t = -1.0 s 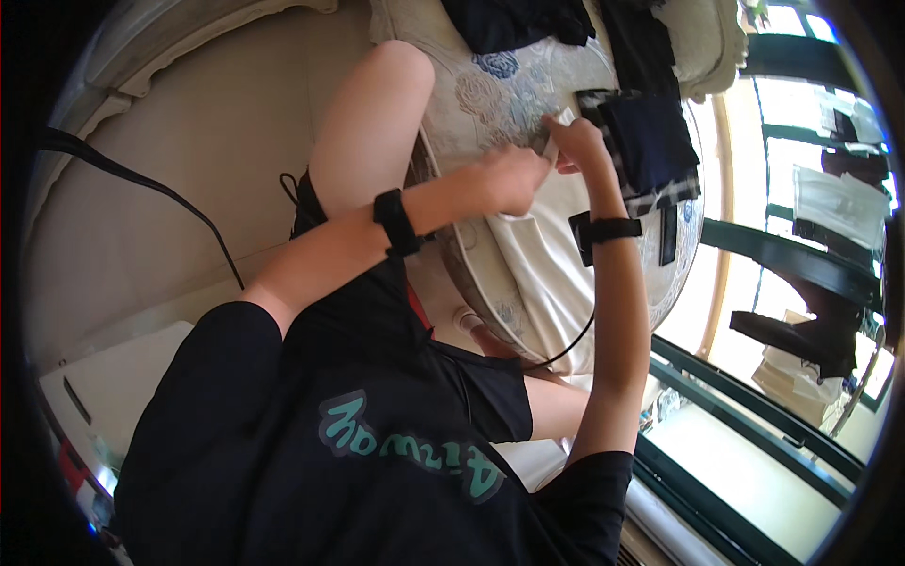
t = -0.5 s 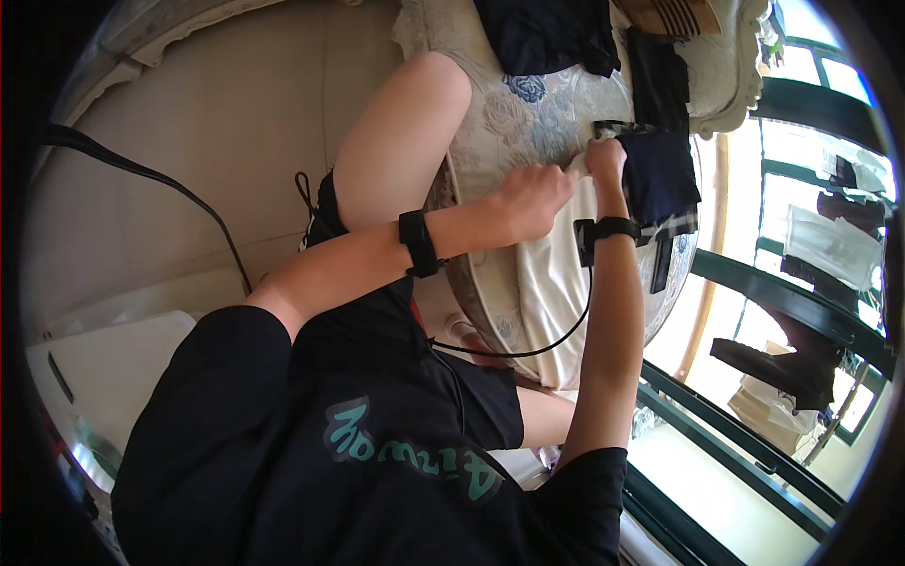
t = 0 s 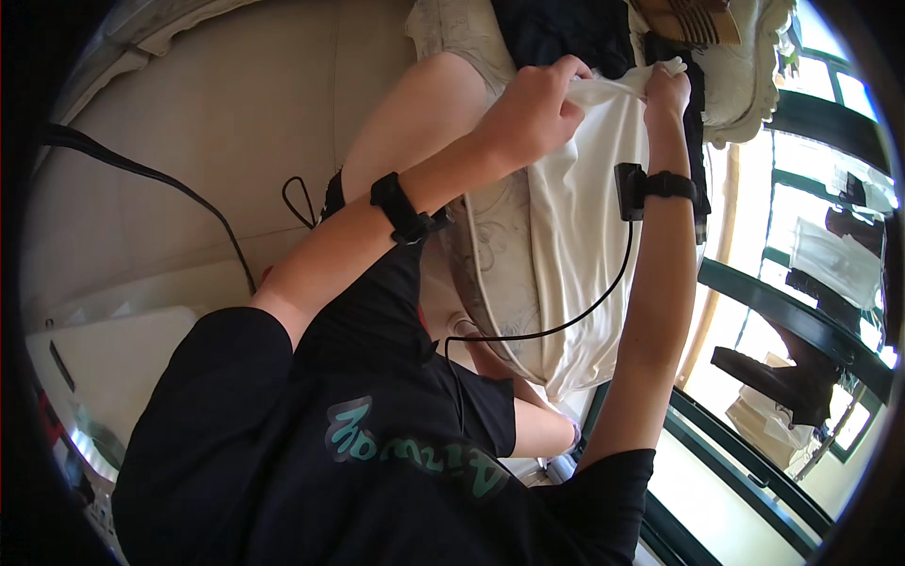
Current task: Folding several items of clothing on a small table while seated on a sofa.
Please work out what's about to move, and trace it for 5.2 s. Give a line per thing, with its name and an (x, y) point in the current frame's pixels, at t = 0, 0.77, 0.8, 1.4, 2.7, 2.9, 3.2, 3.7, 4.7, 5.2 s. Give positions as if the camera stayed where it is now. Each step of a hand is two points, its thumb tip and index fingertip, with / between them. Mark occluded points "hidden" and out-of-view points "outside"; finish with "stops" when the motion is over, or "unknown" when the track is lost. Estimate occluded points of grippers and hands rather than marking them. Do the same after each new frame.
white garment: (583, 219) (586, 252) (590, 251) (580, 256) (589, 222) (581, 242) (591, 257) (564, 276) (568, 277) (581, 281)
left hand: (574, 103)/(587, 81) (580, 283)/(584, 277) (574, 293)/(578, 288) (540, 192)/(539, 163) (576, 143)/(561, 117) (579, 202)/(579, 173) (558, 330)/(570, 312) (512, 355)/(531, 343) (552, 273)/(549, 252) (564, 274)/(569, 250)
right hand: (654, 64)/(662, 74) (655, 217)/(649, 219) (649, 228)/(644, 230) (636, 243)/(665, 238) (688, 148)/(691, 135) (688, 190)/(693, 176) (650, 296)/(652, 289) (610, 309)/(609, 302) (597, 266)/(638, 263) (611, 291)/(609, 295)

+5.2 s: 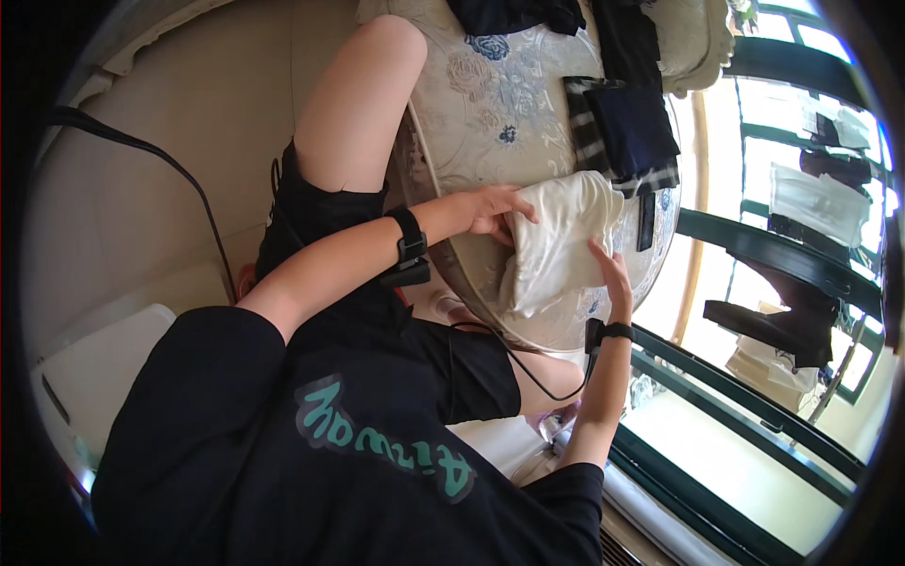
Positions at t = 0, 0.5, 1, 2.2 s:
white garment: (560, 239) (564, 246) (622, 204) (628, 140)
left hand: (538, 221)/(541, 201) (530, 226)/(536, 199) (595, 177)/(599, 146) (421, 98)/(416, 25)
right hand: (591, 242)/(591, 248) (597, 263)/(599, 248) (666, 226)/(671, 214) (587, 232)/(605, 228)

